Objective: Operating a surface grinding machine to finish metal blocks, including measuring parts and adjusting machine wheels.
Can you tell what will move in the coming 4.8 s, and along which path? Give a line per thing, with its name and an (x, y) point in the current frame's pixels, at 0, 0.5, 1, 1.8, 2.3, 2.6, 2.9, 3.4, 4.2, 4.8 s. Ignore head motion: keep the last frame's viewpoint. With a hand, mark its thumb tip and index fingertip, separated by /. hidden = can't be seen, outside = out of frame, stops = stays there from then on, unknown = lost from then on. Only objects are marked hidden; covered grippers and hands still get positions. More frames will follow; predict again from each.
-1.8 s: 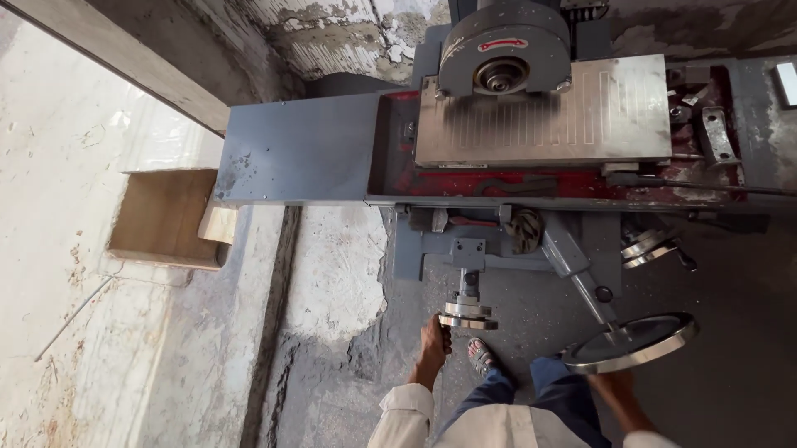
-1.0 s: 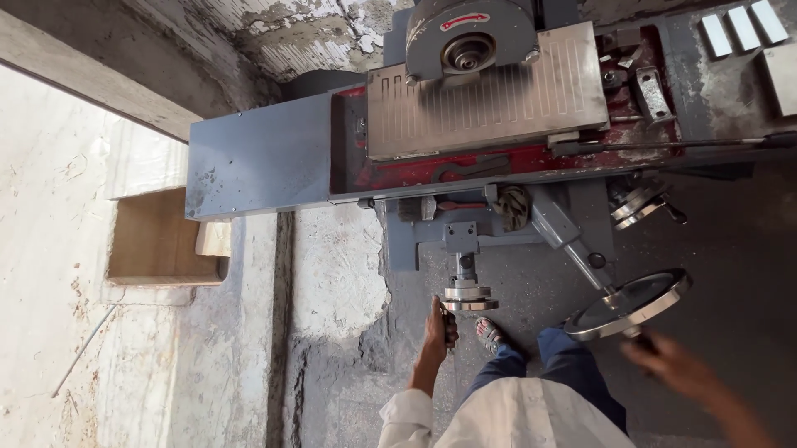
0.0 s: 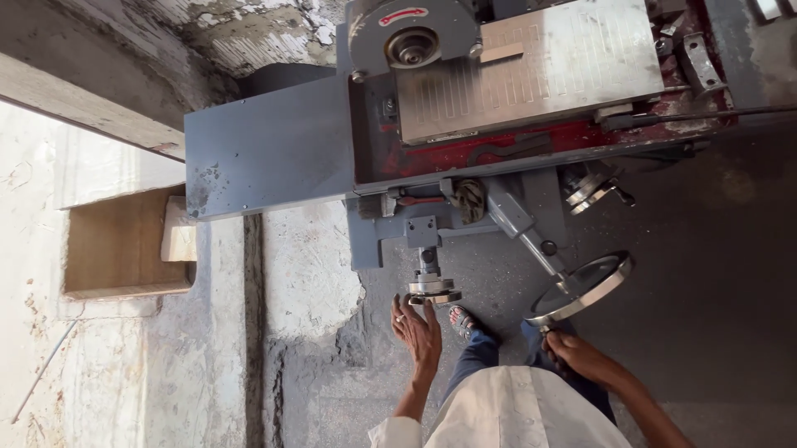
small chrome handwheel: (435, 296) (389, 299) stops
large chrome-rimmed handwheel: (580, 289) (517, 296) (517, 291) (525, 261) stops
small rectangular metal block: (501, 53) (501, 53) (501, 53) (485, 57) (481, 63) (508, 40) (579, 73) (689, 98) outside outside
left hand: (426, 302)/(406, 295) (485, 328)/(473, 314) (543, 294)/(515, 295) (502, 181)/(489, 182) (465, 86)/(471, 75) (481, 74)/(490, 54) (555, 88)/(532, 84) (664, 91)/(655, 91) (729, 148)/(724, 73) (741, 139)/(734, 68)
right hand: (549, 334)/(548, 354) outside (758, 79)/(748, 82) (492, 82)/(493, 64) (493, 88)/(485, 73) (516, 73)/(513, 52) (574, 107)/(582, 84) (684, 146)/(686, 124) (785, 105)/(792, 108) (779, 107)/(790, 109)

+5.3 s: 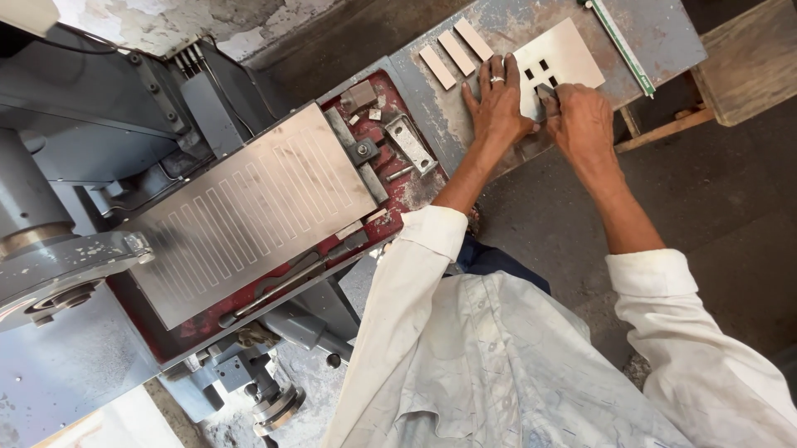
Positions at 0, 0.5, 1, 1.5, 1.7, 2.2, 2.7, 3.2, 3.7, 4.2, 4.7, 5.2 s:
small rectangular metal block: (547, 96) (544, 98) (600, 57) (554, 34) (541, 27) (540, 30) (532, 41) (572, 28) (577, 68) (560, 64) stops
left hand: (533, 129)/(506, 54) (538, 127)/(511, 56) (537, 131)/(512, 56) (540, 125)/(516, 46) (542, 125)/(518, 44) (548, 122)/(519, 42) (549, 126)/(522, 45) (547, 129)/(520, 49) (543, 127)/(518, 47) (545, 123)/(520, 45) stops
right hand: (550, 102)/(560, 107) (548, 104)/(555, 100) (601, 72)/(604, 71) (547, 44)/(570, 2) (540, 39)/outside (540, 39)/(547, 1) (538, 45)/(544, 10) (562, 36)/(573, 4) (574, 74)/(590, 32) (565, 56)/(567, 61) (563, 53)/(567, 48) (574, 78)/(572, 69)

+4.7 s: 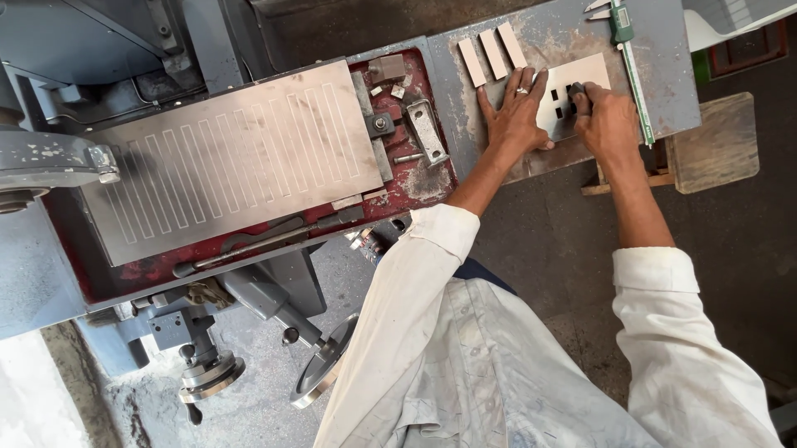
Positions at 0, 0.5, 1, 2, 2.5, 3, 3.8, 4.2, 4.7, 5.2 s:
small rectangular metal block: (578, 96) (574, 99) (574, 103) (581, 114) (578, 125) (502, 124) (464, 155) stops
dark dirty rag: hidden hidden hidden hidden hidden hidden hidden (337, 186) (214, 199) (244, 263)
left hand: (547, 152)/(543, 72) (549, 153)/(545, 74) (547, 152)/(545, 75) (547, 152)/(547, 73) (541, 154)/(539, 76) (479, 196)/(483, 173) (192, 283)/(199, 279) (354, 245)/(335, 215) (215, 279)/(217, 260) (245, 265)/(229, 257)
right hand: (580, 92)/(583, 89) (581, 118)/(582, 110) (578, 104)/(587, 89) (580, 114)/(593, 118) (571, 126)/(584, 128) (501, 135)/(499, 120) (358, 229)/(355, 202) (335, 182)/(318, 166) (192, 222)/(165, 216) (309, 301)/(303, 295)

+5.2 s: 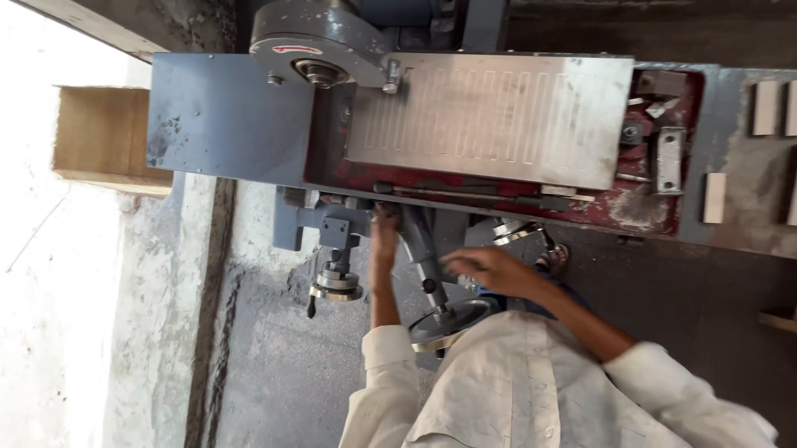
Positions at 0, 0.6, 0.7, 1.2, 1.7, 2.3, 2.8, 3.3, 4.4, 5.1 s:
small chrome handwheel: (336, 291) (336, 291) (336, 291) (336, 291) (336, 291) (336, 291) (336, 291) (336, 291) (326, 281) (368, 297)
large chrome-rimmed handwheel: (451, 324) (451, 324) (451, 324) (451, 324) (451, 324) (447, 315) (452, 316) (447, 319) (448, 314) (491, 339)
small rectangular metal block: (765, 108) (751, 102) (749, 99) (555, 140) (469, 187) (458, 86) (455, 89) (439, 103) stops
dark dirty rag: (386, 215) (358, 213) hidden hidden hidden (442, 237) stops
long metal lever with black knob: (471, 197) (471, 197) (471, 197) (471, 197) (471, 197) (471, 197) (471, 197) (455, 208) (584, 261) (584, 261)
left hand: (390, 217)/(378, 204) (363, 201)/(362, 204) (365, 210)/(363, 209) (497, 145)/(514, 142) (331, 171)/(358, 158) (414, 302)/(418, 305) (415, 301)/(421, 306) (421, 298)/(415, 296) (327, 295)/(296, 275) (391, 303)/(390, 294)
right hand: (454, 269)/(444, 262) (721, 125)/(749, 115) (725, 118)/(748, 115) (562, 173)/(562, 154) (490, 207)/(481, 187) (473, 95)/(473, 77) (468, 100)/(468, 83) (365, 213)/(365, 178) (430, 321)/(431, 307) (514, 352)/(522, 334)

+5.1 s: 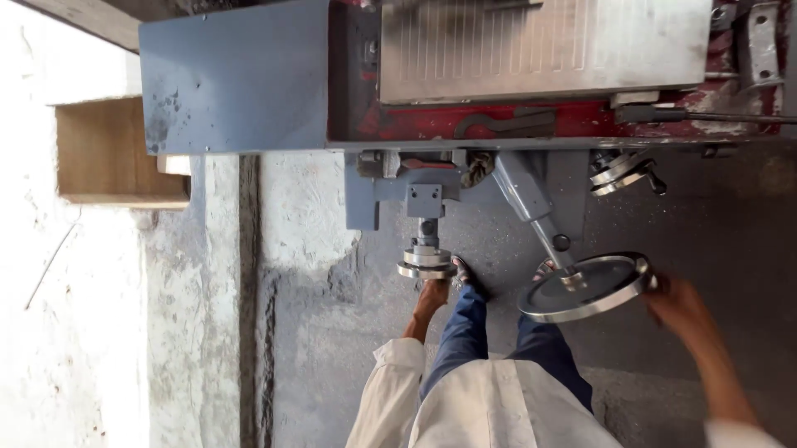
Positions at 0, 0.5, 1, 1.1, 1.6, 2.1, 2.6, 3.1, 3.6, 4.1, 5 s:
small chrome handwheel: (426, 269) (462, 265) (470, 265) (470, 264) (461, 262) (469, 262) (468, 260) (466, 262) (468, 258) (457, 259) (464, 254)
large chrome-rimmed handwheel: (584, 287) (635, 285) (648, 287) (648, 285) (631, 279) (640, 278) (640, 280) (634, 277) (637, 279) (625, 281) (631, 273)
left hand: (449, 275)/(447, 265) (467, 290)/(467, 281) (444, 258)/(461, 263) (451, 244)/(469, 255) (443, 261)/(450, 271) (482, 266)/(484, 261) (487, 265)/(484, 260) (496, 272)/(487, 267) (499, 272)/(485, 260) (487, 272)/(478, 253) (435, 243)/(452, 251)
right hand: (614, 298)/(616, 280) (579, 322)/(592, 329) (697, 288)/(695, 284) (664, 279)/(665, 279) (631, 272)/(642, 267) (567, 294)/(577, 298) (607, 288)/(616, 283) (668, 268)/(678, 271) (557, 305)/(564, 298) (614, 277)/(622, 269) (557, 295)/(567, 306)

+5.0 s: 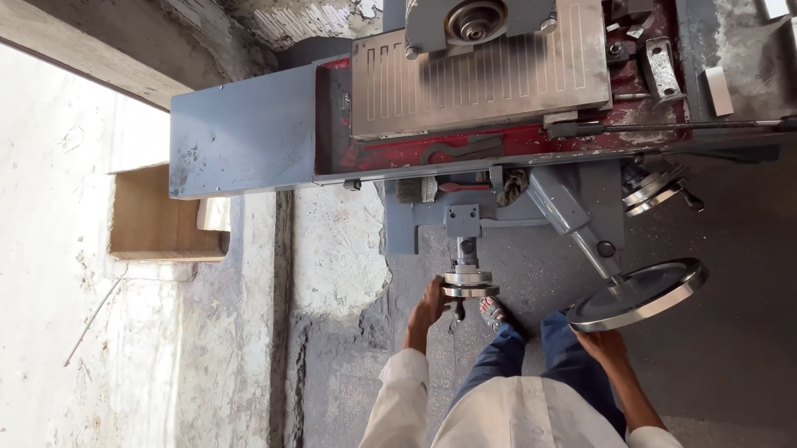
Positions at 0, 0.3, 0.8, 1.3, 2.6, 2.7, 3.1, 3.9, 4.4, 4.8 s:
left hand: (440, 279)/(458, 287) (434, 275)/(448, 286) (437, 279)/(469, 290) (449, 278)/(483, 280) (491, 295)/(487, 287) (487, 292)/(477, 286) (437, 295)/(437, 290) (437, 278)/(455, 294) (451, 286)/(481, 296) (447, 302)/(477, 289)
right hand: (568, 324)/(582, 336) (674, 298)/(682, 298) (573, 328)/(585, 337) (578, 337)/(575, 344) (638, 319)/(642, 323) (564, 336)/(570, 345) (625, 317)/(635, 331) (678, 293)/(689, 291) (571, 341)/(571, 333) (642, 285)/(647, 276)

